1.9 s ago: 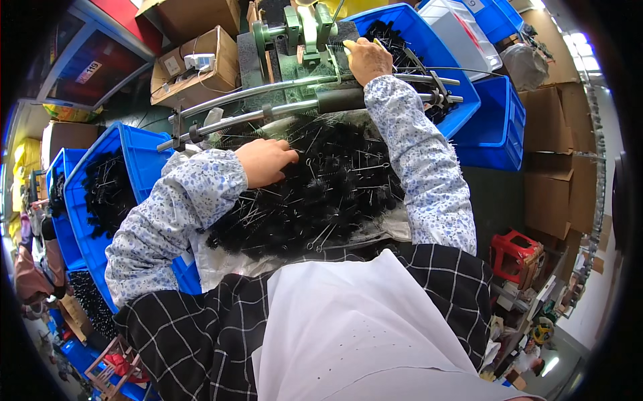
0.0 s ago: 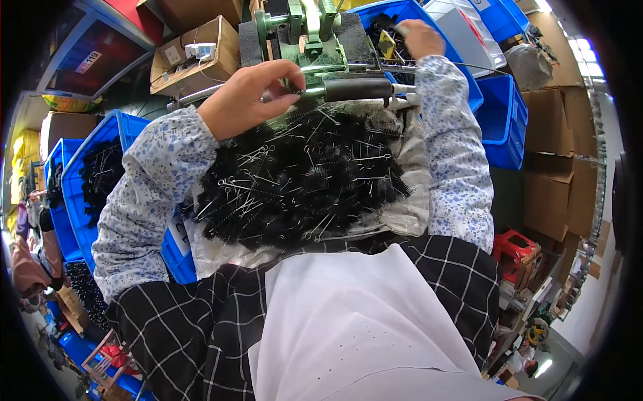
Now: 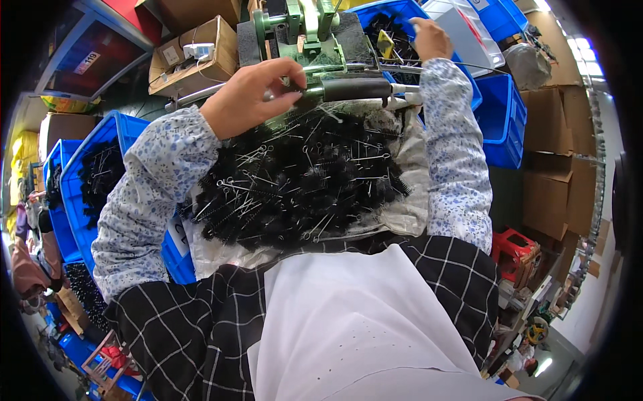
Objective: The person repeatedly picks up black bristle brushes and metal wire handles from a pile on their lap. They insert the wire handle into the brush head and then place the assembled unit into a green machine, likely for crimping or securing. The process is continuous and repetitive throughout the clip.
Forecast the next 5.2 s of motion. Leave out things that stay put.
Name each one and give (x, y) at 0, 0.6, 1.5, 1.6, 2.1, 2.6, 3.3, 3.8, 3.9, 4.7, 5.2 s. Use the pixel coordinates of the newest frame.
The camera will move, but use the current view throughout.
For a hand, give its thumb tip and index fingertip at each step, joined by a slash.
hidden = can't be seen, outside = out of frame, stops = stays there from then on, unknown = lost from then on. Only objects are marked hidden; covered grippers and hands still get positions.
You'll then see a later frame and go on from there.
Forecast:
black wire-handled brush: (311, 100) (345, 37) (343, 36) (332, 36) (333, 35) hidden hidden hidden hidden hidden hidden
black wire-handled brush: hidden hidden (305, 171) (303, 163) (293, 110) (337, 97) (339, 35) (333, 34) (330, 33) (320, 36) (382, 28)
black wire-handled brush: hidden hidden hidden hidden hidden hidden hidden (319, 142) (316, 151) (289, 112) (313, 106)
machine slide with black grip: (357, 89) (348, 89) (348, 90) (336, 90) (339, 89) (358, 89) (345, 90) (345, 90) (342, 89) (325, 90) (351, 91)
left hand: (296, 99)/(298, 84) (315, 178)/(326, 161) (290, 184)/(305, 164) (289, 178)/(303, 156) (275, 119)/(283, 99) (311, 98)/(313, 86) (322, 175)/(329, 159) (324, 142)/(320, 144) (320, 143)/(314, 137) (274, 110)/(289, 99) (297, 108)/(302, 90)
right hand: (404, 28)/(402, 22) (356, 42)/(354, 38) (354, 47)/(360, 36) (344, 46)/(348, 35) (345, 45)/(348, 35) (403, 24)/(405, 15) (350, 42)/(349, 33) (345, 40)/(341, 33) (344, 41)/(340, 29) (335, 45)/(339, 36) (392, 26)/(390, 21)

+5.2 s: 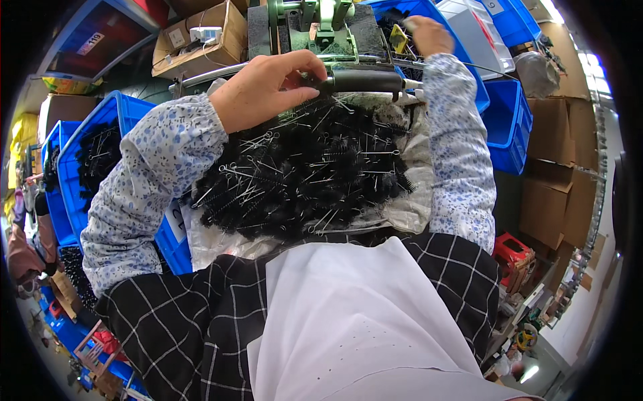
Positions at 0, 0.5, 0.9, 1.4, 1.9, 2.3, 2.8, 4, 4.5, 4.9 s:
black wire-handled brush: (327, 93) (360, 32) (348, 26) (355, 27) (332, 24) (359, 25) hidden hidden hidden hidden
black wire-handled brush: hidden hidden (343, 172) (325, 156) (315, 168) (313, 164) (318, 125) (358, 26) (319, 26) (356, 24)
black wire-handled brush: hidden hidden hidden hidden hidden hidden hidden (317, 139) (305, 135) (315, 115)
machine slide with black grip: (367, 81) (370, 80) (356, 81) (356, 81) (329, 82) (360, 79) (369, 79) (356, 81) (303, 82) (358, 80)
left hand: (310, 95)/(316, 77) (343, 122)/(352, 93) (333, 182)/(341, 170) (310, 158)/(311, 133) (290, 170)/(298, 155) (295, 162)/(301, 152) (295, 131)/(307, 114) (310, 147)/(326, 128) (294, 139)/(304, 119) (291, 115)/(297, 103)
right hand: (409, 21)/(406, 16) (368, 44)/(363, 31) (363, 30)/(355, 23) (367, 37)/(372, 23) (346, 34)/(351, 30) (382, 25)/(376, 21) (328, 138)/(317, 120) (369, 35)/(372, 23) (330, 35)/(334, 29) (375, 26)/(377, 22)

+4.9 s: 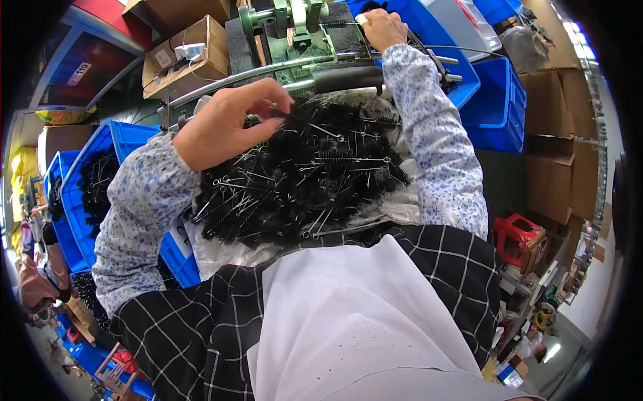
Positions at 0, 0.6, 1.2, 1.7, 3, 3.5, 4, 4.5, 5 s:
black wire-handled brush: (299, 120) (326, 80) (339, 30) (327, 29) (338, 24) hidden hidden hidden hidden
black wire-handled brush: hidden hidden hidden (333, 162) (311, 113) (319, 65) (325, 26) stops
black wire-handled brush: hidden hidden hidden hidden hidden hidden (327, 153) (320, 148) (295, 124)
machine slide with black grip: (348, 79) (345, 80) (342, 81) (336, 81) (340, 79) (336, 79) (332, 79) (333, 81) (322, 83)
left hand: (275, 123)/(281, 110) (321, 86)/(319, 75) (332, 173)/(350, 146) (319, 175)/(336, 152) (290, 121)/(294, 97) (319, 75)/(312, 57) (324, 161)/(335, 147) (318, 156)/(322, 137) (293, 132)/(289, 109)
right hand: (359, 23)/(360, 19) (336, 81)/(329, 78) (355, 34)/(349, 29) (344, 31)/(335, 27) (356, 26)/(357, 22) (335, 72)/(328, 60) (341, 29)/(336, 26) (339, 28)/(330, 22) (334, 34)/(338, 28)

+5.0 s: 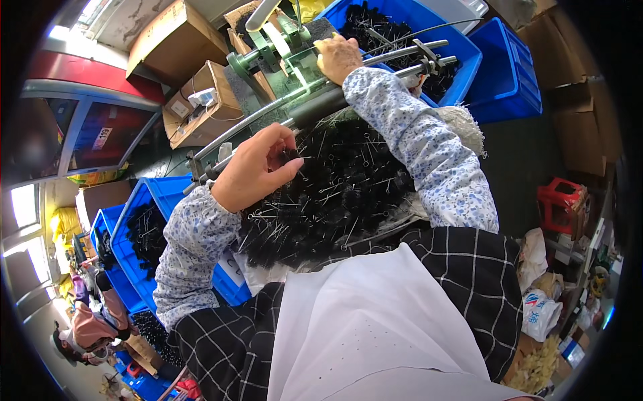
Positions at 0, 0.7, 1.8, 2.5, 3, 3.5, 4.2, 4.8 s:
black wire-handled brush: (303, 52) (321, 43) hidden hidden hidden hidden hidden hidden
black wire-handled brush: (297, 157) (311, 131) (310, 51) (298, 57) (320, 46) hidden hidden hidden
black wire-handled brush: hidden hidden hidden hidden hidden (323, 122) (310, 48) (321, 46)
black wire-handled brush: hidden hidden hidden hidden hidden hidden (350, 142) (313, 143)
machine slide with black grip: (320, 107) (340, 96) (331, 101) (311, 111) (337, 98) (345, 95) (332, 100) (338, 98)
left hand: (297, 166)/(289, 146) (296, 143)/(293, 127) (340, 175)/(354, 163) (326, 169)/(337, 156) (339, 171)/(349, 155) (319, 136)/(324, 115) (344, 158)/(351, 137) (309, 152)/(313, 134)
right hand: (317, 56)/(319, 49) (338, 38)/(335, 34) (324, 49)/(316, 46) (311, 60)/(313, 53) (334, 47)/(335, 41) (356, 29)/(354, 23) (325, 49)/(322, 45) (335, 50)/(335, 34)

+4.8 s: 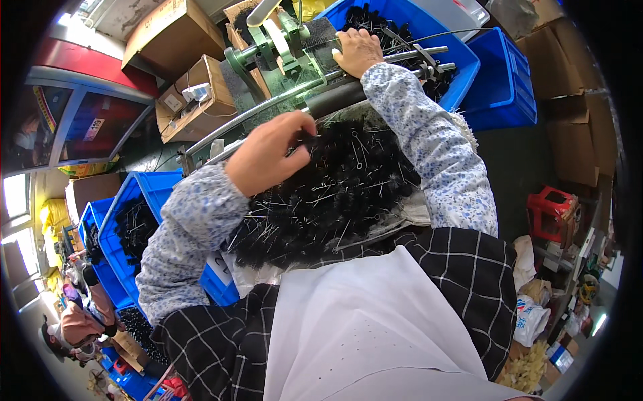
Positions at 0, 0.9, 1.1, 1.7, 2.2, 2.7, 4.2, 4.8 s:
black wire-handled brush: (321, 45) (327, 38) (370, 21) hidden hidden hidden hidden hidden
black wire-handled brush: (309, 142) (293, 120) (319, 113) (316, 48) (306, 51) (301, 51) hidden hidden
black wire-handled brush: hidden hidden hidden (324, 185) (306, 170) (282, 151) (322, 48) (312, 47)
machine slide with black grip: (336, 98) (340, 95) (347, 96) (333, 99) (331, 100) (316, 107) (338, 98) (333, 99)
left hand: (305, 152)/(310, 133) (280, 139)/(279, 124) (307, 133)/(302, 120) (314, 194)/(330, 176) (305, 185)/(308, 174) (283, 160)/(283, 146) (331, 190)/(352, 175) (335, 187)/(343, 179)
right hand: (335, 50)/(336, 34) (342, 36)/(343, 30) (369, 16)/(369, 13) (329, 47)/(328, 46) (325, 45)/(312, 41) (318, 57)/(319, 46) (336, 47)/(333, 40) (326, 46)/(322, 43)

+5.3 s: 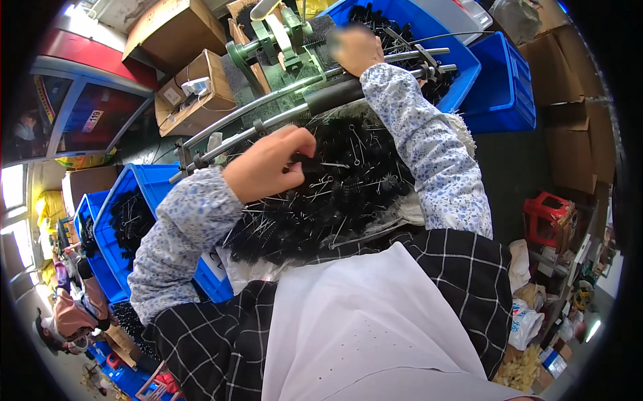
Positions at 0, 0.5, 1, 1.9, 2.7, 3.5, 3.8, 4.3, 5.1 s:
black wire-handled brush: (316, 44) (287, 54) (327, 40) hidden hidden hidden hidden hidden hidden
black wire-handled brush: (314, 164) (307, 157) (306, 137) (319, 44) (318, 44) (333, 38) hidden hidden hidden
black wire-handled brush: hidden hidden hidden (340, 194) (309, 163) (311, 139) (324, 122) (318, 47) (326, 41)
machine slide with black grip: (335, 96) (294, 111) (343, 94) (335, 96) (331, 98) (343, 93) (339, 97) (336, 95) (342, 95)
left hand: (298, 169)/(308, 153) (291, 164)/(302, 146) (292, 138)/(297, 120) (341, 205)/(342, 196) (312, 172)/(313, 152) (296, 144)/(302, 131) (310, 129)/(313, 117) (343, 178)/(350, 156) (328, 170)/(339, 150)
right hand: (337, 47)/(339, 34) (302, 59)/(304, 50) (350, 35)/(351, 32) (333, 43)/(324, 38) (332, 50)/(334, 38) (345, 33)/(348, 28) (368, 21)/(372, 11) (334, 48)/(328, 42) (339, 45)/(337, 29)

